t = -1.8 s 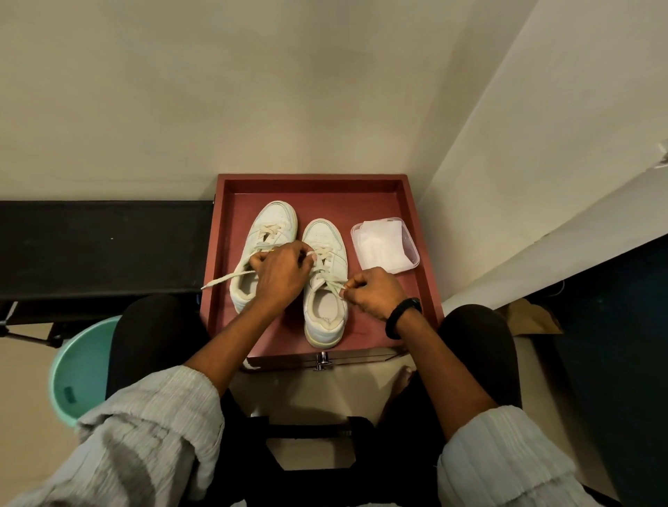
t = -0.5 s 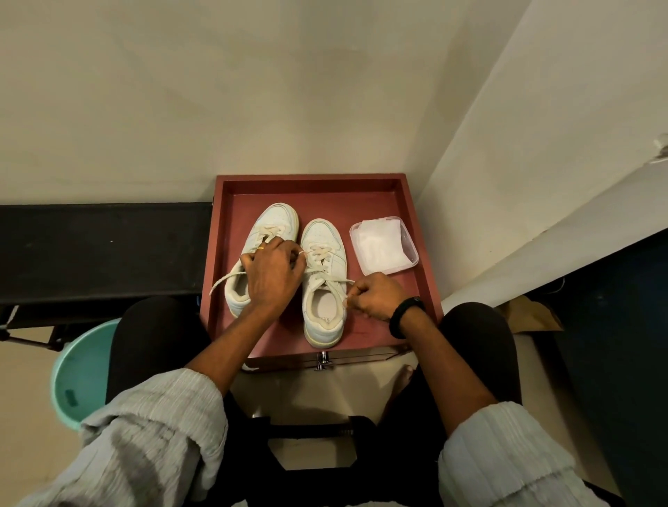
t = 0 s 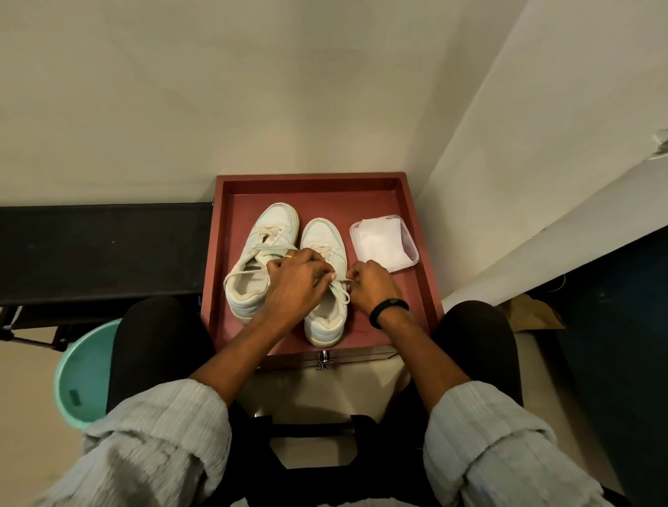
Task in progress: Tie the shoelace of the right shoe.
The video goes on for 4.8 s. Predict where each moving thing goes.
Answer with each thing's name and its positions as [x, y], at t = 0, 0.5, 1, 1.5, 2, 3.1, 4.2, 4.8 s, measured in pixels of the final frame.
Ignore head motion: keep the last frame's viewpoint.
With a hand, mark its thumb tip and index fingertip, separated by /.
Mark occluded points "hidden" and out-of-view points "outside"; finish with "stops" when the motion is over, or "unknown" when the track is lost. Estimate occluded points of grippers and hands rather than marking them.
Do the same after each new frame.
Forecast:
left hand: [333, 272]/[332, 269] [332, 273]/[330, 272] [320, 268]/[324, 265] [312, 265]/[312, 266] [326, 269]/[322, 270] [322, 265]/[320, 268] [316, 268]/[322, 267] [316, 272]/[317, 271]
right hand: [348, 286]/[348, 283] [382, 262]/[378, 259] [420, 246]/[406, 223] [379, 242]/[369, 253] [343, 274]/[335, 284] [329, 277]/[338, 293] [325, 277]/[325, 282] [323, 278]/[325, 273]

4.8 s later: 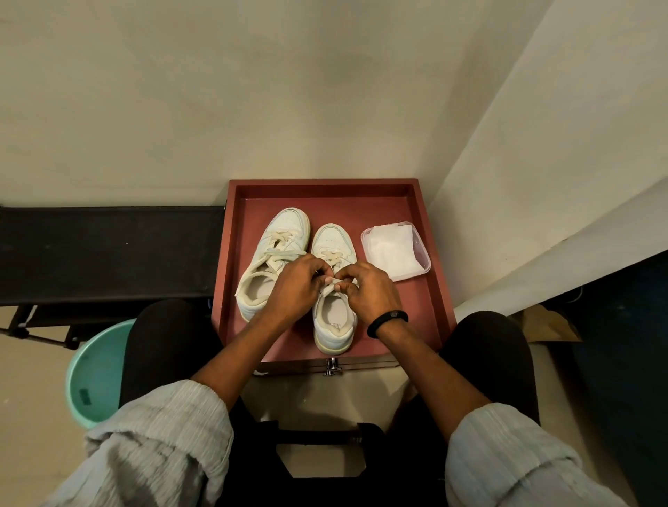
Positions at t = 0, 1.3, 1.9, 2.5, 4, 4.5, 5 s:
left hand: [328, 279]/[329, 277] [323, 261]/[318, 268] [293, 247]/[297, 250] [292, 268]/[296, 264] [284, 247]/[296, 233] [325, 247]/[324, 250] [326, 274]/[315, 270]
right hand: [335, 285]/[337, 279] [340, 293]/[344, 289] [341, 310]/[350, 312] [357, 308]/[360, 310] [339, 261]/[339, 265] [361, 260]/[366, 245] [361, 254]/[351, 253]

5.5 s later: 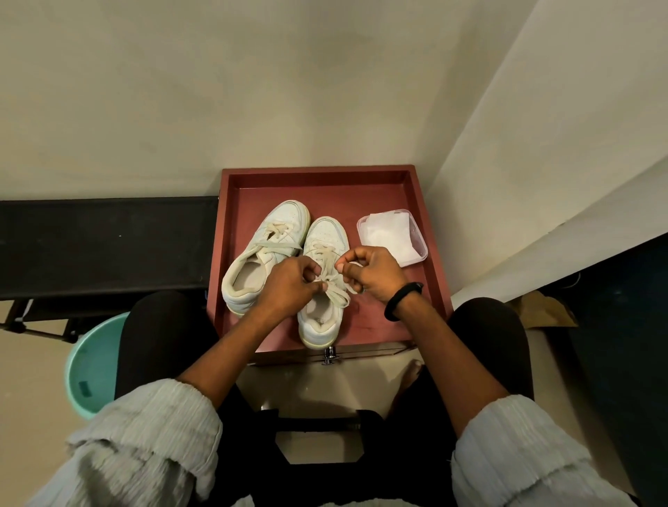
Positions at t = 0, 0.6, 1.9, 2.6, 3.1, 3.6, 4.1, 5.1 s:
left hand: [326, 286]/[318, 274] [328, 282]/[319, 276] [312, 281]/[315, 281] [316, 280]/[316, 279] [320, 281]/[317, 280] [329, 283]/[316, 279] [329, 285]/[320, 284] [314, 281]/[311, 282]
right hand: [340, 269]/[340, 269] [337, 274]/[331, 273] [326, 283]/[323, 266] [328, 274]/[327, 273] [328, 278]/[326, 274] [336, 276]/[328, 277] [345, 275]/[335, 275] [326, 274]/[330, 278]

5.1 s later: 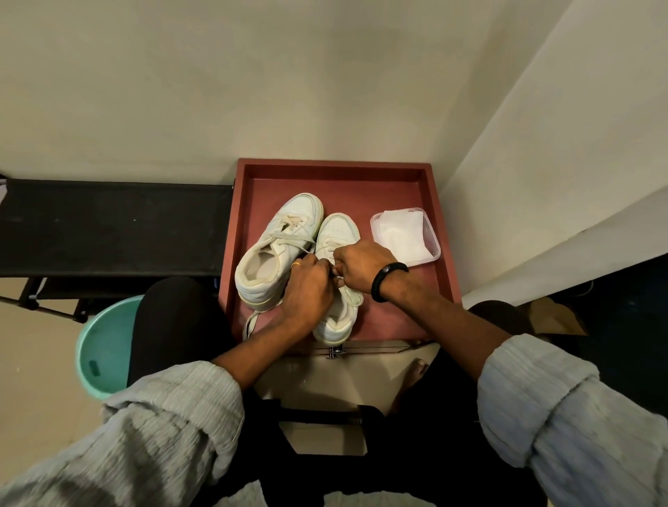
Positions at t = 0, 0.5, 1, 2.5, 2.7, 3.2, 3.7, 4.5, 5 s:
left hand: [326, 275]/[323, 276] [331, 276]/[332, 273] [333, 281]/[333, 274] [334, 273]/[334, 274] [334, 273]/[333, 275] [337, 273]/[335, 276] [334, 271]/[331, 274] [350, 262]/[329, 257] [346, 240]/[333, 247]
right hand: [339, 268]/[343, 272] [345, 266]/[345, 271] [341, 266]/[342, 265] [336, 278]/[339, 286] [342, 279]/[340, 286] [348, 292]/[351, 297] [359, 320]/[365, 325] [344, 297]/[348, 289] [326, 302]/[343, 304]

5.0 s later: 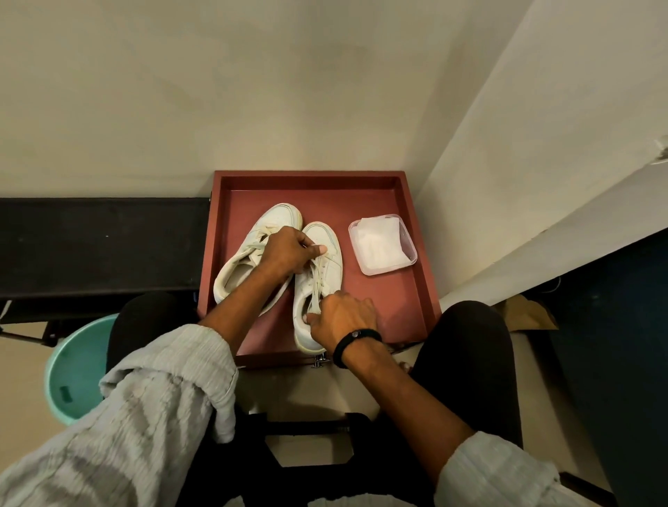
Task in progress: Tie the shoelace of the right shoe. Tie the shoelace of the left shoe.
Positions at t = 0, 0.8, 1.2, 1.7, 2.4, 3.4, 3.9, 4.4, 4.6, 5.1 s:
white sneaker: [317, 285] [317, 286] [316, 285] [325, 267] [314, 241] stops
white sneaker: [257, 257] [257, 257] [257, 257] [257, 257] [259, 262] [279, 282] [279, 283] [273, 283] [267, 287] [269, 291]
left hand: [324, 248]/[312, 255] [312, 306]/[301, 289] [302, 302]/[294, 285] [316, 283]/[304, 276] [247, 253]/[241, 233] [283, 266]/[274, 263] [272, 262]/[277, 261] [250, 260]/[258, 261] [243, 262]/[250, 269] [249, 252]/[261, 259]
right hand: [306, 310]/[323, 311] [349, 300]/[337, 295] [317, 315]/[309, 315] [335, 283]/[343, 274] [300, 262]/[302, 249] [308, 275]/[303, 263] [301, 276]/[294, 269] [303, 263]/[300, 271] [334, 233]/[336, 251] [361, 222]/[353, 233]

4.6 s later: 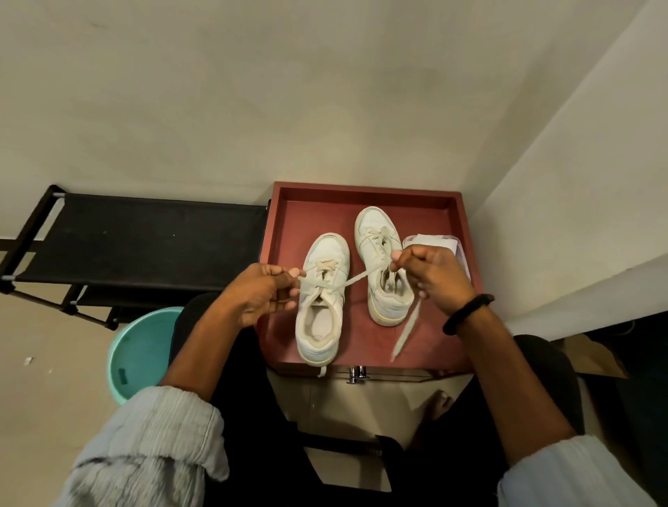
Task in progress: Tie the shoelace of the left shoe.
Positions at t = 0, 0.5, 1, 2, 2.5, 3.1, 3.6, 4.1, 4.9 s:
left hand: [299, 272]/[305, 279] [308, 263]/[318, 271] [262, 221]/[273, 220] [327, 261]/[331, 266] [324, 262]/[322, 276] [330, 284]/[326, 282] [340, 265]/[325, 269] [339, 296]/[347, 297] [335, 275]/[332, 271]
right hand: [394, 252]/[396, 270] [421, 243]/[413, 253] [427, 234]/[420, 248] [330, 298]/[311, 289] [335, 293]/[324, 282] [335, 315]/[338, 298] [332, 321]/[342, 322] [374, 215]/[367, 229] [348, 304]/[352, 280]

